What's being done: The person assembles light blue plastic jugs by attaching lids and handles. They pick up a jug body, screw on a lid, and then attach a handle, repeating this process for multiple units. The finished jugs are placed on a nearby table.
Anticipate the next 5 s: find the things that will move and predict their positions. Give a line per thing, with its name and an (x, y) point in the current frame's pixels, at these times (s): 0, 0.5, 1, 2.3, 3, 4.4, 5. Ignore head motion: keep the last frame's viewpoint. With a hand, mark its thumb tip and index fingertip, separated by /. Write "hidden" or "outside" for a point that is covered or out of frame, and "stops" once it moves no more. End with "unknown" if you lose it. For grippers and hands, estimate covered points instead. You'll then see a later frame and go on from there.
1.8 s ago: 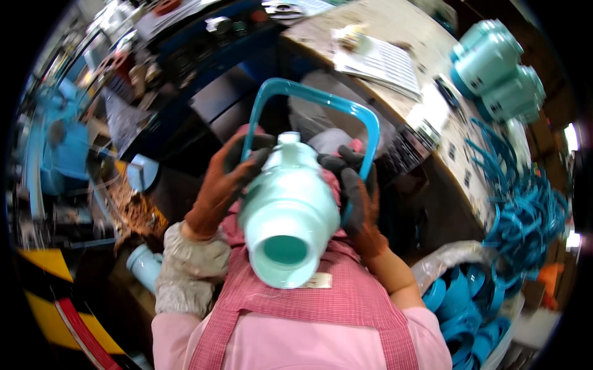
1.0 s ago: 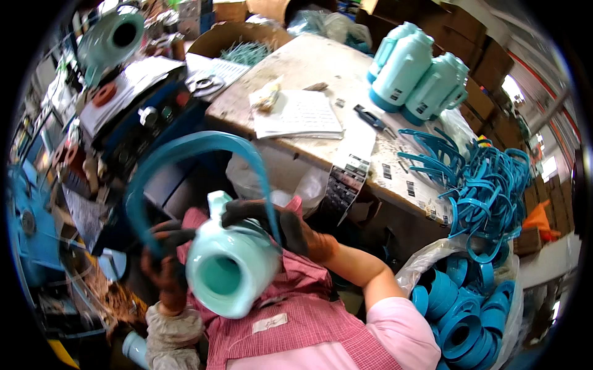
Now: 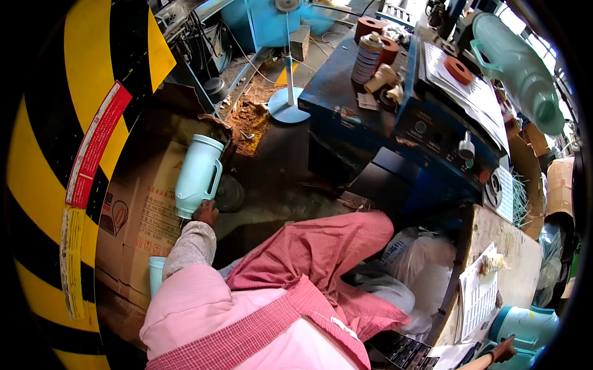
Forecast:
light blue plastic jug: (198, 176) (195, 175) (384, 260) (523, 312) (414, 362) (396, 352) (406, 351)
left hand: (217, 212)/(214, 200) (221, 195)/(214, 192) (271, 167)/(255, 119) (502, 233)/(533, 223) (380, 338)/(400, 342) (348, 353)/(404, 342) (439, 224)/(439, 219)
right hand: (515, 334)/(513, 346) (428, 311)/(451, 299) (379, 301)/(391, 288) (412, 279)/(415, 279) (418, 294)/(420, 291) (388, 366)/(397, 349) (424, 355)/(434, 355)

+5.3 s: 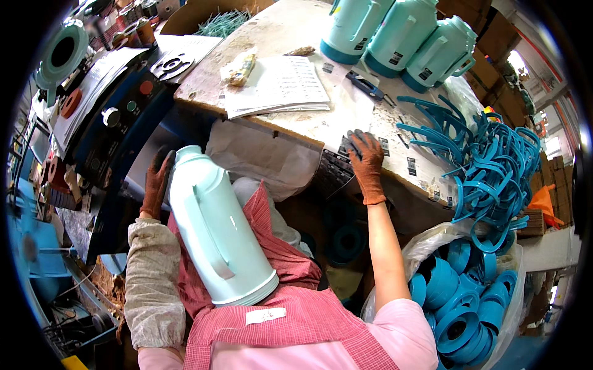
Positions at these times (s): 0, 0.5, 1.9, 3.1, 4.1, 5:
light blue plastic jug: (218, 231) (209, 234) (214, 210) (189, 212) (198, 212) (62, 74)
light blue plastic jug: (62, 55) (62, 55) (62, 55) (62, 55) (62, 55) outside
left hand: (173, 156)/(173, 146) (182, 234)/(164, 213) (197, 134)/(195, 130) (188, 260)/(169, 191) (196, 249)/(205, 203) (109, 140)/(104, 133)
right hand: (351, 149)/(352, 134) (247, 272)/(235, 245) (300, 55)/(298, 53) (235, 218)/(214, 195) (279, 122)/(262, 102) (286, 5)/outside

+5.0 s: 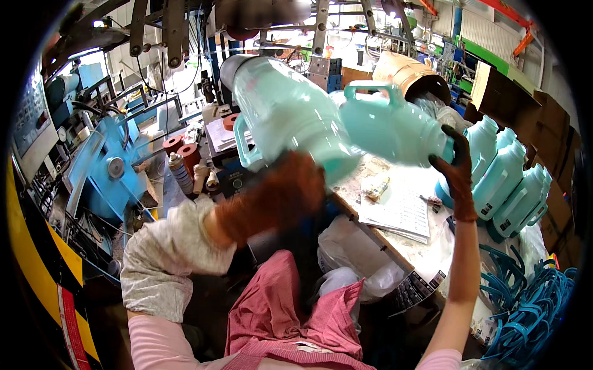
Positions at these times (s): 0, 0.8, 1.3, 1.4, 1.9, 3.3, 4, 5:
light blue plastic jug: (289, 116) (252, 80) (265, 87) stops
light blue plastic jug: (394, 129) (318, 282) (318, 282) (318, 282) (318, 282) (326, 284) (318, 295) (323, 293)
teal round screw-on lid: hidden hidden hidden hidden hidden (332, 215) (335, 224) (343, 227)
left hand: (300, 189)/(300, 182) (306, 212)/(310, 194) (281, 178)/(287, 164) (279, 181)/(282, 167) (286, 205)/(298, 206) (297, 261)/(313, 188) (320, 260)/(332, 212) (305, 298)/(314, 298)
right hand: (430, 160)/(445, 128) (262, 106)/(264, 74) (381, 242)/(393, 223) (442, 295)/(456, 286) unknown

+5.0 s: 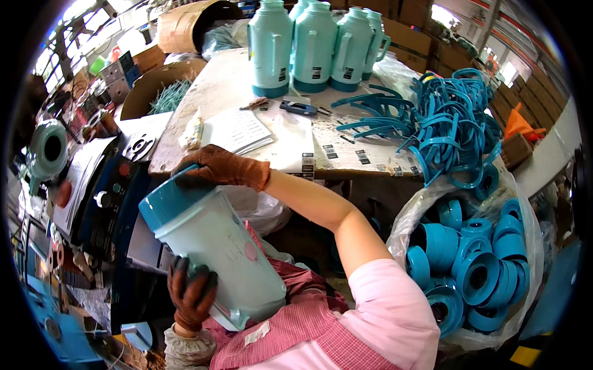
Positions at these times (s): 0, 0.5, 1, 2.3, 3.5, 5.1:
light blue plastic jug: (225, 259) (206, 287) (222, 289) (225, 290) (224, 278) (241, 55)
teal U-shaped handle: hidden hidden (370, 121) (211, 195) (156, 218) hidden
teal round screw-on lid: (174, 199) hidden hidden hidden hidden (245, 91)
left hand: (206, 282)/(209, 276) (204, 248)/(209, 242) (190, 259)/(190, 244) (177, 305)/(164, 289) (170, 275)/(166, 264) outside
right hand: (185, 180)/(181, 165) (363, 126)/(359, 129) (353, 102)/(351, 106) (251, 223)/(238, 220) (222, 216)/(205, 227) (210, 146)/(207, 144)

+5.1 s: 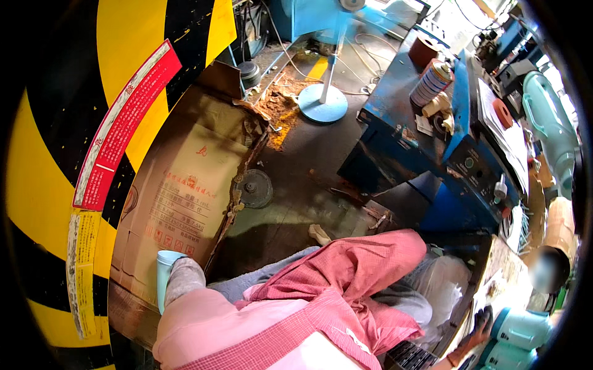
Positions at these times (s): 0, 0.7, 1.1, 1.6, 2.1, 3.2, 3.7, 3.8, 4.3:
light blue plastic jug: (168, 276) (459, 268) (433, 267) (439, 282) hidden (426, 340) (415, 329) (414, 335) (443, 322)
left hand: (198, 261)/(189, 255) (422, 271)/(441, 254) (478, 139)/(486, 123) (447, 300)/(464, 280) unknown
right hand: (486, 314)/(488, 307) (436, 310)/(439, 300) (408, 291)/(409, 275) (425, 300)/(428, 299) (419, 309)/(430, 306) (423, 360)/(434, 350) (403, 360)/(411, 348) (403, 369)/(410, 356) outside

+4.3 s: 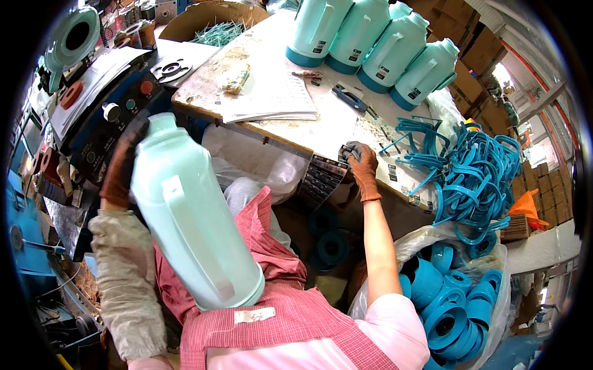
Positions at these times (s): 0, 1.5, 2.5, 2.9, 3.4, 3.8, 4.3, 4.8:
light blue plastic jug: (195, 217) (194, 236) (192, 217) (192, 217) (192, 217) (182, 221) stops
black and white label sticker: (346, 153) (242, 282) hidden hidden hidden hidden hidden hidden
clear logo sticker: hidden hidden hidden hidden hidden (202, 195) (181, 220) (186, 209)
left hand: (141, 142)/(149, 121) (141, 174)/(154, 172) (231, 138)/(231, 127) (258, 146)/(265, 113) (272, 147)/(274, 122) (177, 251)/(165, 189) (181, 268)/(158, 203) (178, 262)/(177, 211)
right hand: (347, 158)/(353, 145) (255, 199)/(248, 181) (304, 95)/(298, 78) (284, 117)/(280, 102) (279, 100)/(268, 88) (235, 206)/(219, 185) (211, 239)/(192, 217) (217, 231)/(200, 210)

